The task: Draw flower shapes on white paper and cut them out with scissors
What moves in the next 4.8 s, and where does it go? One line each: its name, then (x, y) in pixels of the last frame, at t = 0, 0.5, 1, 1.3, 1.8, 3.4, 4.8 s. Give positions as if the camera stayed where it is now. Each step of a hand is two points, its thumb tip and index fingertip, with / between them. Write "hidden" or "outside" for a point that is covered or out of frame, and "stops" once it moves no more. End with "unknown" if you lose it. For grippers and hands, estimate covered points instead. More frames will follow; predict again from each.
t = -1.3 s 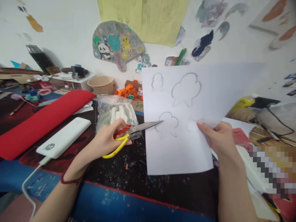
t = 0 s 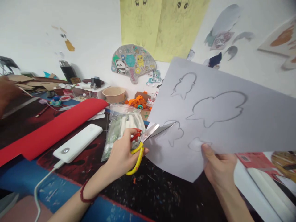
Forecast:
scissors with red and yellow handles: (145, 136) (144, 137) (143, 137) (144, 139) (144, 142) (146, 145) (148, 147)
white paper with flower drawings: (199, 122) (194, 125) stops
left hand: (144, 148)/(137, 135) (145, 145)/(136, 137) (146, 145)/(136, 137) (146, 146)/(137, 139) (143, 148)/(138, 139) (138, 152)/(139, 141) (140, 151)/(140, 142)
right hand: (202, 144)/(205, 138) (195, 143)/(196, 138) (194, 144)/(196, 136) (193, 143)/(194, 138) (194, 144)/(196, 137) (201, 143)/(205, 141) (216, 136)/(224, 135)

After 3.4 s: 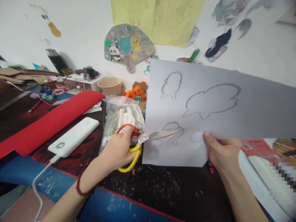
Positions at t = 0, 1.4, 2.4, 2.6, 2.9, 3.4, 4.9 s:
scissors with red and yellow handles: (144, 138) (146, 139) (142, 149) (142, 150) (142, 152) (142, 153) (150, 135)
white paper with flower drawings: (196, 118) (196, 116) (191, 124) (190, 124) (189, 123) (189, 124) hidden
left hand: (136, 145)/(136, 133) (138, 143)/(138, 135) (142, 144)/(138, 145) (141, 144)/(138, 146) (142, 144)/(138, 146) (141, 146)/(139, 147) (147, 145)/(139, 137)
right hand: (202, 133)/(207, 131) (221, 125)/(229, 124) (229, 110)/(230, 106) (227, 111)/(226, 108) (227, 115)/(231, 110) (224, 117)/(229, 113) unknown

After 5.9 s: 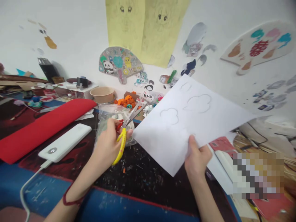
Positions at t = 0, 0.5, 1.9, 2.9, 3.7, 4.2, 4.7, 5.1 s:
scissors with red and yellow handles: (126, 123) (140, 128) (142, 133) (144, 132) (146, 130) (147, 127) (147, 128) (145, 129)
white paper with flower drawings: hidden (171, 131) (175, 129) (174, 129) (181, 130) stops
left hand: (132, 130)/(122, 126) (143, 134)/(135, 132) (146, 137)/(136, 135) (148, 136)/(140, 135) (149, 134)/(140, 134) (150, 132)/(142, 132) (148, 133)/(141, 132) (145, 134)/(140, 133)

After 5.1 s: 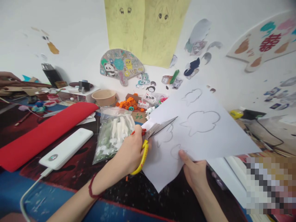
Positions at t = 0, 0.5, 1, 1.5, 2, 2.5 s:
left hand: (148, 140)/(142, 138) (148, 140)/(142, 139) (145, 143)/(141, 139) (144, 144)/(141, 140) (143, 144)/(141, 142) (142, 146)/(140, 142)
right hand: (178, 152)/(188, 138) (179, 151)/(188, 138) (181, 151)/(190, 139) (182, 151)/(191, 139) (187, 150)/(194, 140) (188, 150)/(195, 142)

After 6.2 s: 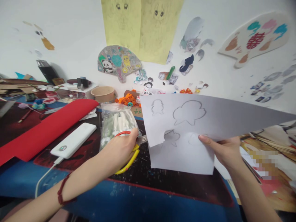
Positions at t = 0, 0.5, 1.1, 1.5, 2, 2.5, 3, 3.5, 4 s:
scissors with red and yellow handles: (142, 140) (142, 139) (141, 137) (141, 134) (139, 137) (138, 141) (137, 146) stops
white paper with flower drawings: (186, 129) (186, 130) (188, 130) (188, 127) (182, 131) (182, 134) (183, 136) (183, 137) (183, 139)
left hand: (132, 144)/(134, 143) (131, 143)/(132, 142) (134, 142)/(132, 139) (140, 142)/(134, 132) (141, 142)/(135, 134) (143, 144)/(137, 136) (141, 149)/(141, 136) (138, 151)/(141, 135) (137, 150)/(142, 133)
right hand: (200, 136)/(205, 136) (203, 137)/(210, 139) (203, 136)/(209, 139) (205, 136)/(208, 136) (199, 140)/(203, 144) (199, 138)/(201, 137) (199, 139)/(202, 134) (200, 140)/(200, 133) (199, 140)/(201, 137)

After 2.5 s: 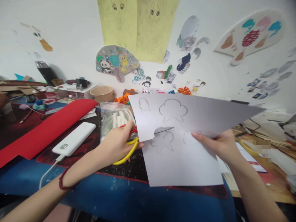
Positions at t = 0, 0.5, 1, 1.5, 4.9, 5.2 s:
scissors with red and yellow handles: (136, 138) (135, 143) (135, 144) (135, 144) (118, 167) (117, 167)
white paper with flower drawings: (177, 131) (178, 132) (179, 133) (179, 135) (180, 153) (179, 151)
left hand: (141, 141)/(134, 133) (139, 145)/(138, 133) (136, 147)/(139, 133) (134, 147)/(139, 131) (131, 151)/(130, 155) (131, 148)/(130, 153)
right hand: (193, 134)/(195, 133) (193, 135)/(196, 130) (194, 136)/(194, 129) (192, 135)/(195, 133) (192, 141)/(207, 144) (188, 139)/(204, 142)

